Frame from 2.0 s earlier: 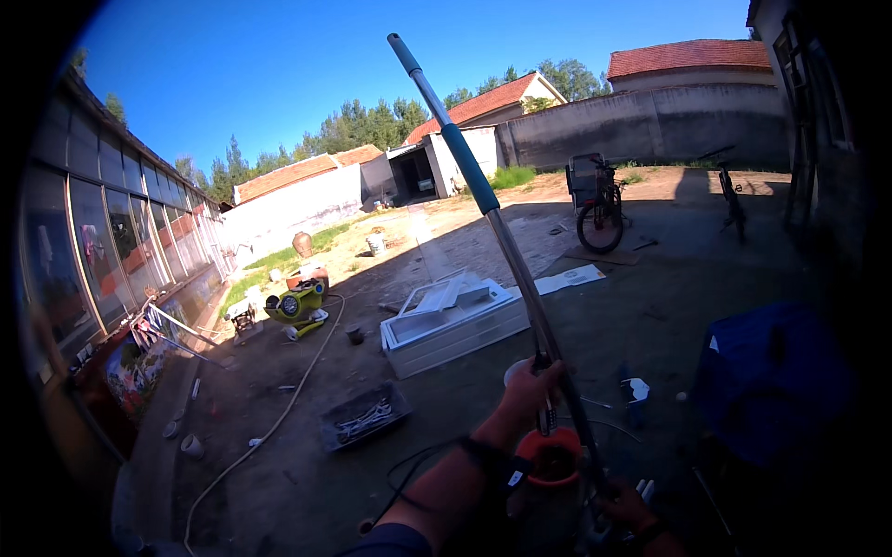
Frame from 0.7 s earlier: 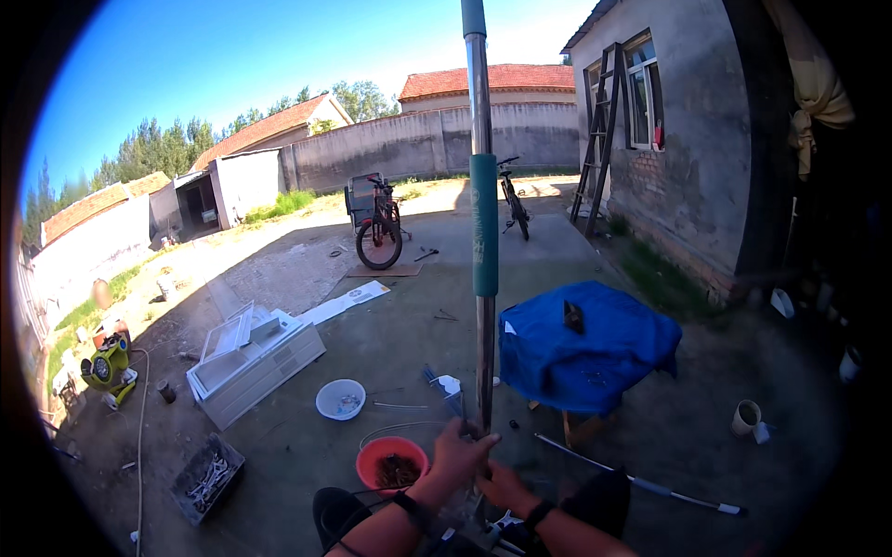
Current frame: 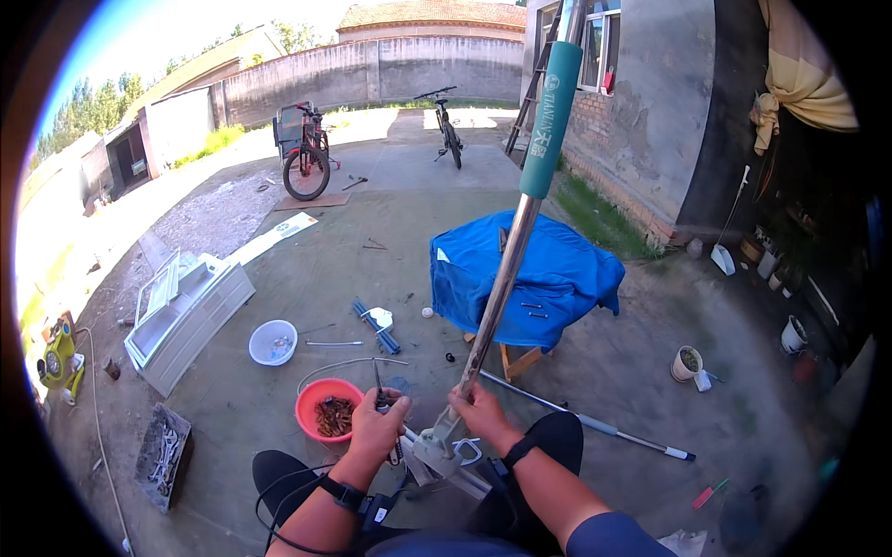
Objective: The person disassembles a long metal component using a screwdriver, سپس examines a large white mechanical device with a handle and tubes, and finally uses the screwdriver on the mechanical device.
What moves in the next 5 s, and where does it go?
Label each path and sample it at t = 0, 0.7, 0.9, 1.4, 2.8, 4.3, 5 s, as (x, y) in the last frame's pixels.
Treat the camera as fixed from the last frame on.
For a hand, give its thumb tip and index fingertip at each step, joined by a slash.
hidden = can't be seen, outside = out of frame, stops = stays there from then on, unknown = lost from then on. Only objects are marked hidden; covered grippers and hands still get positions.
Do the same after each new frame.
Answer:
sponge mop with metal pole and light blue head: (478, 355) (485, 354) (476, 352) (482, 350) (542, 361) (520, 365) (524, 375)
red-handled screwdriver: (382, 404) (365, 438) (364, 439) (355, 443) (335, 414) (368, 441) (410, 512)
left hand: (405, 401)/(397, 399) (383, 430)/(381, 431) (385, 432)/(381, 435) (375, 436)/(371, 438) (361, 409)/(348, 400) (360, 460)/(367, 452) (402, 529)/(409, 526)
right hand: (449, 398)/(452, 395) (505, 337)/(501, 334) (521, 329)/(516, 324) (542, 327)/(530, 322) (607, 343)/(588, 337) (572, 343)/(561, 342) (570, 346)/(555, 344)

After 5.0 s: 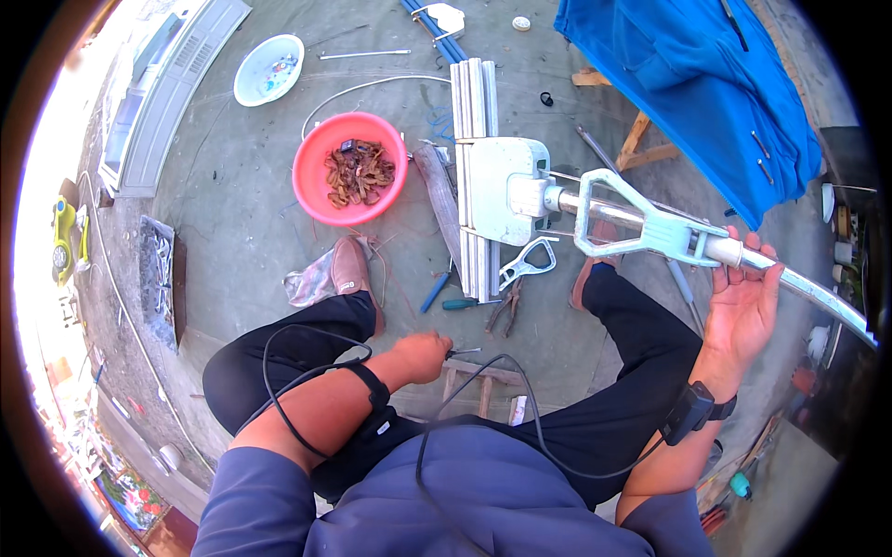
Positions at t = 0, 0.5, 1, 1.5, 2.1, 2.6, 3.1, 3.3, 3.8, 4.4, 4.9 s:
sponge mop with metal pole and light blue head: (697, 244) (701, 251) (719, 284) (701, 288) (707, 292) (709, 284) (704, 274) (713, 276) (709, 278) (678, 269) (663, 277)
left hand: (432, 361)/(440, 352) (463, 278)/(440, 260) (446, 221)/(450, 176) (445, 241)/(429, 173) (451, 251)/(426, 169) (458, 253)/(433, 170) (448, 246)/(416, 160) (433, 233)/(397, 152) (460, 229)/(452, 214) (585, 249)/(582, 237) (535, 233)/(547, 212)
right hand: (779, 272)/(764, 246) (777, 276)/(762, 252) (789, 304)/(779, 273) (785, 326)/(786, 286) (781, 337)/(787, 289) (772, 302)/(770, 268) (762, 284)/(753, 262) (759, 286)/(749, 263) (788, 289)/(769, 313) (773, 273)/(755, 298) (770, 315)/(743, 283)

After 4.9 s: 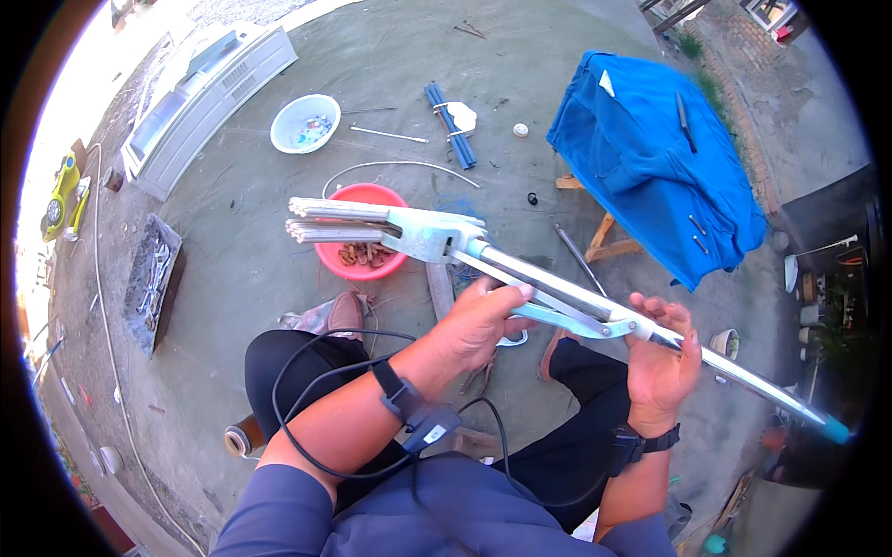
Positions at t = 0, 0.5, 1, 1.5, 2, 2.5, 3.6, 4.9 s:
sponge mop with metal pole and light blue head: (613, 315) (583, 321) (635, 281) (659, 253) (591, 319) (598, 346) (577, 281) (609, 312)
left hand: (525, 286)/(532, 277) (509, 257)/(507, 234) (517, 280)/(513, 260) (555, 344)/(538, 299) (457, 212)/(467, 185) (491, 214)/(510, 198) (527, 236)/(527, 216) (445, 310)/(423, 307)
right hand: (697, 331)/(673, 312) (616, 394)/(640, 359) (640, 365)/(636, 379) (653, 338)/(643, 353) (604, 401)/(610, 413) (621, 401)/(631, 403) (567, 313)/(583, 274) (611, 329)/(620, 326)

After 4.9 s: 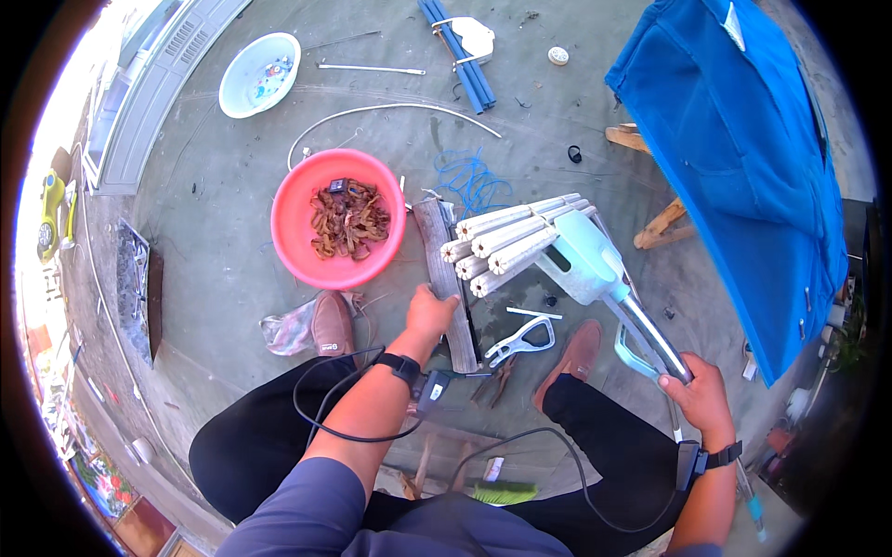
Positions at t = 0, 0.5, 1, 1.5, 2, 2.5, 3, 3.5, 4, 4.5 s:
sponge mop with metal pole and light blue head: (663, 351) (680, 342) (694, 348) (701, 370) (707, 417) (721, 457) (713, 459) (728, 461) hidden hidden
long gray sponge strip with rusty metal backing: (446, 278) (442, 283) (446, 258) (405, 189) (378, 279) (368, 335) (380, 341) (371, 353) (70, 429) (65, 376)
left hand: (456, 297)/(430, 287) (448, 295)/(437, 290) (442, 274)/(444, 259) (381, 225)/(390, 188) (363, 353)/(366, 277) (376, 401)/(375, 329) (393, 407)/(402, 344) (385, 410)/(394, 339) (71, 406)/(45, 299) (44, 360)/(39, 326)
right hand: (660, 379)/(671, 369) (680, 373)/(691, 353) (688, 381)/(709, 353) (697, 386)/(727, 366) (707, 428)/(744, 413) (724, 463)/(765, 454) (715, 465)/(748, 459) (722, 469)/(760, 462) unknown

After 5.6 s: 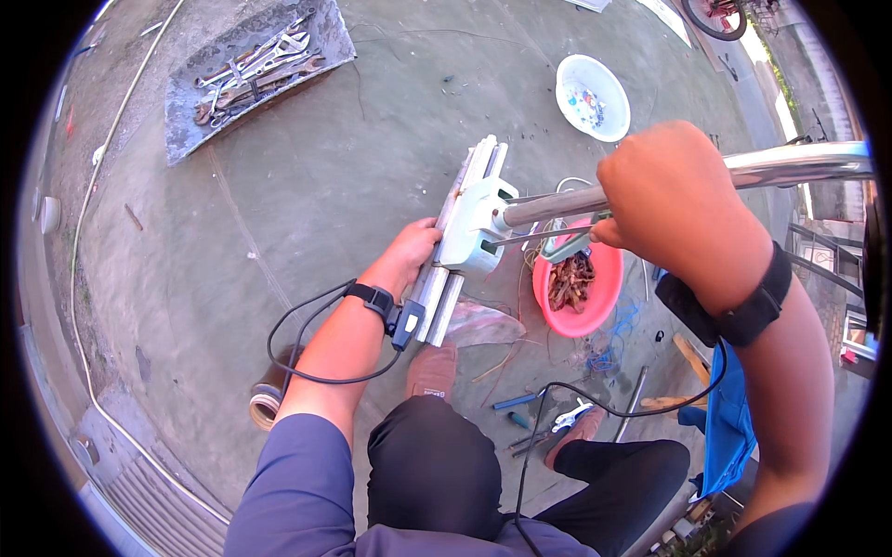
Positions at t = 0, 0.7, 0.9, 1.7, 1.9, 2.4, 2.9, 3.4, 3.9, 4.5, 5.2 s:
sponge mop with metal pole and light blue head: (578, 202) (545, 120) (570, 98) (514, 222) (532, 225) (545, 232) (561, 238) (567, 272) (578, 271) (548, 238) (507, 213)
long gray sponge strip with rusty metal backing: (424, 272) hidden hidden (402, 290) stops
left hand: (442, 234)/(447, 224) (495, 238)/(493, 183) (501, 238)/(496, 192) (432, 238)/(423, 196) (386, 253)/(375, 223) (362, 286)/(350, 247) (274, 429)/(250, 367) (280, 324)/(252, 242) (371, 315)/(350, 297) (387, 301)/(370, 297) (380, 296)/(383, 298)
right hand: (615, 231)/(635, 199) (476, 207)/(467, 192) (451, 224)/(436, 197) (670, 155)/(669, 106) (692, 178)/(693, 141) (679, 165)/(673, 143) (654, 168)/(655, 143) (707, 228)/(702, 206) (733, 208)/(722, 178) (769, 210)/(746, 152) (580, 163)/(560, 132)

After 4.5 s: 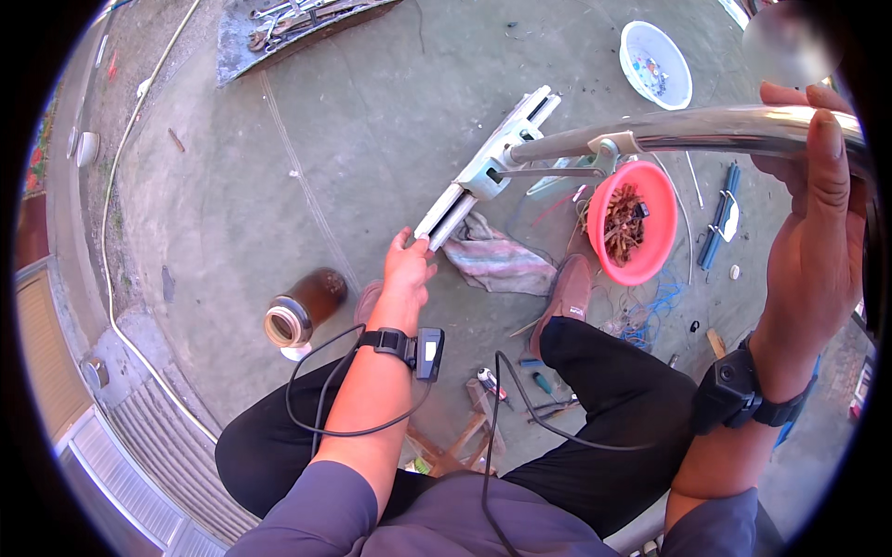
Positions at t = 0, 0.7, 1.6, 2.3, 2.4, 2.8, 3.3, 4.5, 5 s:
sponge mop with metal pole and light blue head: (610, 143) (569, 109) (597, 98) (745, 127) (762, 133) (756, 153) (756, 164) (765, 181) (794, 211)
long gray sponge strip with rusty metal backing: (446, 220) (448, 220) (479, 165) (480, 176) (480, 174) (489, 156) (498, 148) (494, 157) (482, 159)
left hand: (425, 234)/(408, 231) (419, 228)/(421, 232) (420, 241)/(423, 234) (430, 240)/(430, 238) (432, 238)/(428, 236) (443, 220)/(440, 215) (449, 214)/(452, 203) (435, 202)/(435, 200) (493, 203)/(510, 197)
right hand: (829, 137)/(803, 86) (647, 55)/(625, 38) (692, 34)/(667, 13) unknown

